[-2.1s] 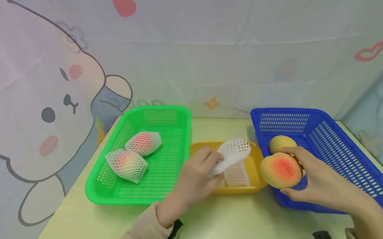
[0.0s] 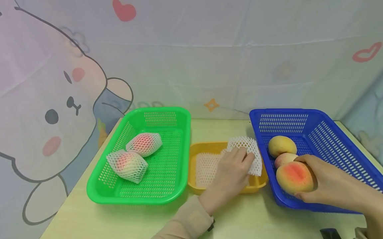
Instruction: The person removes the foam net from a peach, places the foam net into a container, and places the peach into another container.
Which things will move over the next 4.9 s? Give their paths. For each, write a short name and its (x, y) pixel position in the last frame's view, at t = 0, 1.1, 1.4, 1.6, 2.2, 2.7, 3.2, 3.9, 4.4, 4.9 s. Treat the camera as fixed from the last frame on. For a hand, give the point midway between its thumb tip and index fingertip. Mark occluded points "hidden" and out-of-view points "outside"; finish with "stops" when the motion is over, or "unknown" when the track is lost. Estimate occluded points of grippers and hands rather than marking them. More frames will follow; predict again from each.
yellow peach with red blush: (295, 178) (296, 181) (297, 181) (297, 181) (297, 182) (296, 183) (294, 185) (294, 186) (299, 186) (302, 187)
white foam net: (245, 155) (248, 159) (248, 160) (247, 160) (246, 166) stops
left hand: (241, 159) (248, 167) (251, 169) (253, 171) (255, 178) stops

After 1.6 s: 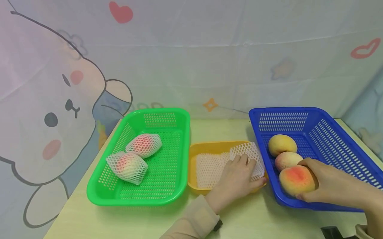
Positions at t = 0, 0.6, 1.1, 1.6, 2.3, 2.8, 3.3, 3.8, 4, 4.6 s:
yellow peach with red blush: (297, 181) (297, 182) (296, 183) (294, 184) (294, 185) (299, 185) (302, 187) stops
left hand: (253, 170) (255, 178) (254, 181) (253, 182) (252, 182) (253, 181) (254, 180) (255, 178) (255, 177) (258, 177)
right hand: (288, 180) (288, 180) (287, 180) (286, 180) (286, 179) (287, 177) (287, 174) (286, 169) (286, 168) (281, 165)

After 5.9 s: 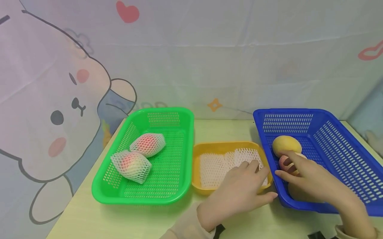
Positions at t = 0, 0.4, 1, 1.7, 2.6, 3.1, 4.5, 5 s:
left hand: (265, 183) (261, 183) (257, 185) (249, 187) (230, 178) (221, 180) (187, 174) (181, 172)
right hand: (270, 164) (265, 159) (261, 159) stops

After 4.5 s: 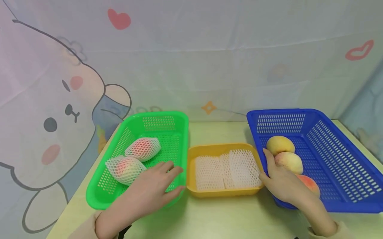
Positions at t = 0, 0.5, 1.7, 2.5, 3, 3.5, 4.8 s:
left hand: (182, 177) (176, 175) (156, 167) (149, 167) (145, 166) (139, 170) (136, 170)

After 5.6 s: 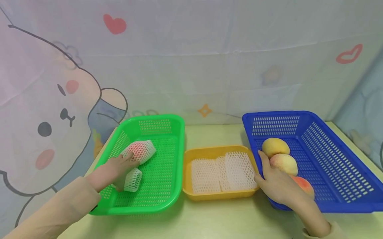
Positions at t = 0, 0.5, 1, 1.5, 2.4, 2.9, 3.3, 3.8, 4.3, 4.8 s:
pale peach in white foam net: (123, 175) (123, 175) (124, 177) (126, 180) (131, 179) (133, 177) (136, 173) (140, 170) (144, 167) (149, 168)

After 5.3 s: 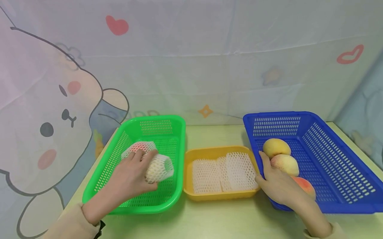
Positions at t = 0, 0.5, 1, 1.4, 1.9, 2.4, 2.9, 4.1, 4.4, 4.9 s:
pale peach in white foam net: (154, 169) (160, 168) (164, 168) (168, 167) (173, 165) (177, 165) (184, 165) (199, 168) (202, 170) (206, 174)
left hand: (158, 164) (163, 164) (167, 164) (170, 163) (175, 161) (178, 160) (184, 161) (199, 164) (201, 165) (206, 170)

